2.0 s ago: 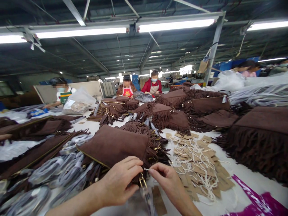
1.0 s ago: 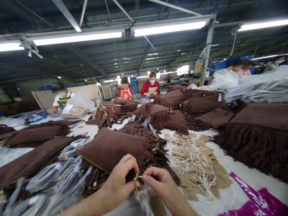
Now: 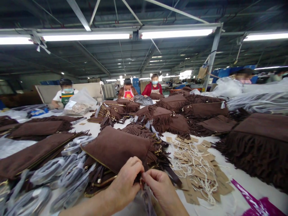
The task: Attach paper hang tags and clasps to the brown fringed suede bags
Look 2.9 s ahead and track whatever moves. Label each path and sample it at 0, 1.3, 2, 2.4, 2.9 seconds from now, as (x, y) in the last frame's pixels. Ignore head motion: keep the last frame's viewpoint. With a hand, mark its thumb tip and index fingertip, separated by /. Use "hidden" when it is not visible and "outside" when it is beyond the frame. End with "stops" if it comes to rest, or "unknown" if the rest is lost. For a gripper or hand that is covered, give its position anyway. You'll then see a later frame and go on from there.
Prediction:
paper hang tag with white string: (155, 205) (150, 182) (151, 188) (152, 187) (150, 184)
plastic-wrapped coiled strap with gold clasp: (146, 201) (144, 195) stops
left hand: (135, 186)/(141, 180) (137, 149)/(136, 154) (139, 151)/(139, 156) (141, 171)/(139, 177) (138, 161)/(138, 160)
right hand: (141, 172)/(144, 184) (145, 163)/(143, 167) (144, 163)/(148, 172) (145, 163)/(147, 171) (146, 189)/(147, 176)

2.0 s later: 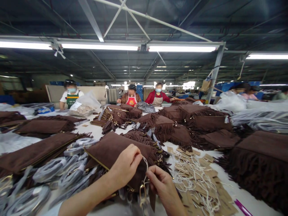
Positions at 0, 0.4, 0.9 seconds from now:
left hand: (141, 158)/(141, 163) (142, 178)/(140, 184) (140, 167)/(140, 167)
right hand: (146, 171)/(149, 180) (147, 170)/(148, 179) (147, 197)/(148, 185)

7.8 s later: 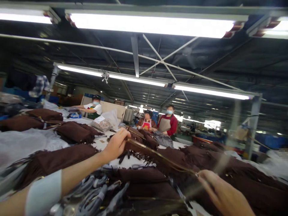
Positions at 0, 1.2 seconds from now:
brown fringed suede bag: (160, 161) (176, 164)
brown fringed suede bag: (144, 180) (163, 189)
left hand: (126, 142)/(131, 142) (145, 176)/(142, 181)
right hand: (199, 189)/(198, 192) outside/(149, 204)

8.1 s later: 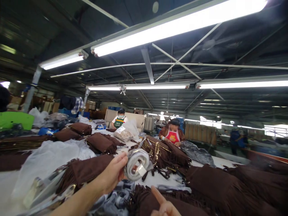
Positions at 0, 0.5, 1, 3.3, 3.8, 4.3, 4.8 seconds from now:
brown fringed suede bag: (173, 204) (173, 204) (173, 204) (173, 204) (173, 204) outside outside
plastic-wrapped coiled strap with gold clasp: (137, 164) outside outside outside hidden hidden outside
left hand: (132, 158)/(135, 160) outside outside outside unknown

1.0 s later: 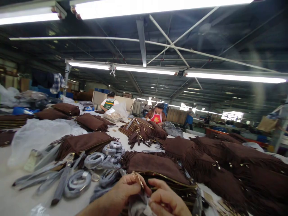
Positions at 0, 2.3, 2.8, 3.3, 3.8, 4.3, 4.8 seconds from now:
brown fringed suede bag: (155, 168) (155, 168) (155, 168) (160, 163) (166, 160) (173, 167) (166, 168)
plastic-wrapped coiled strap with gold clasp: (140, 205) outside outside outside outside (174, 215) (166, 207)
left hand: (145, 187)/(145, 188) (171, 213)/outside outside (162, 176)/(175, 174) (154, 166)/(159, 157) (158, 153)/(158, 156) (154, 164)/(157, 162)

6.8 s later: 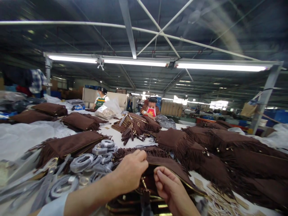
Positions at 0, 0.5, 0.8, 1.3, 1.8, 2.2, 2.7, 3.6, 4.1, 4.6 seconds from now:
brown fringed suede bag: (158, 169) (156, 169) (155, 168) (157, 170) (155, 171) (158, 172) (158, 171) (157, 175) (161, 177) (166, 173)
plastic-wrapped coiled strap with gold clasp: (146, 207) (147, 209) (148, 210) outside outside outside outside outside hidden hidden

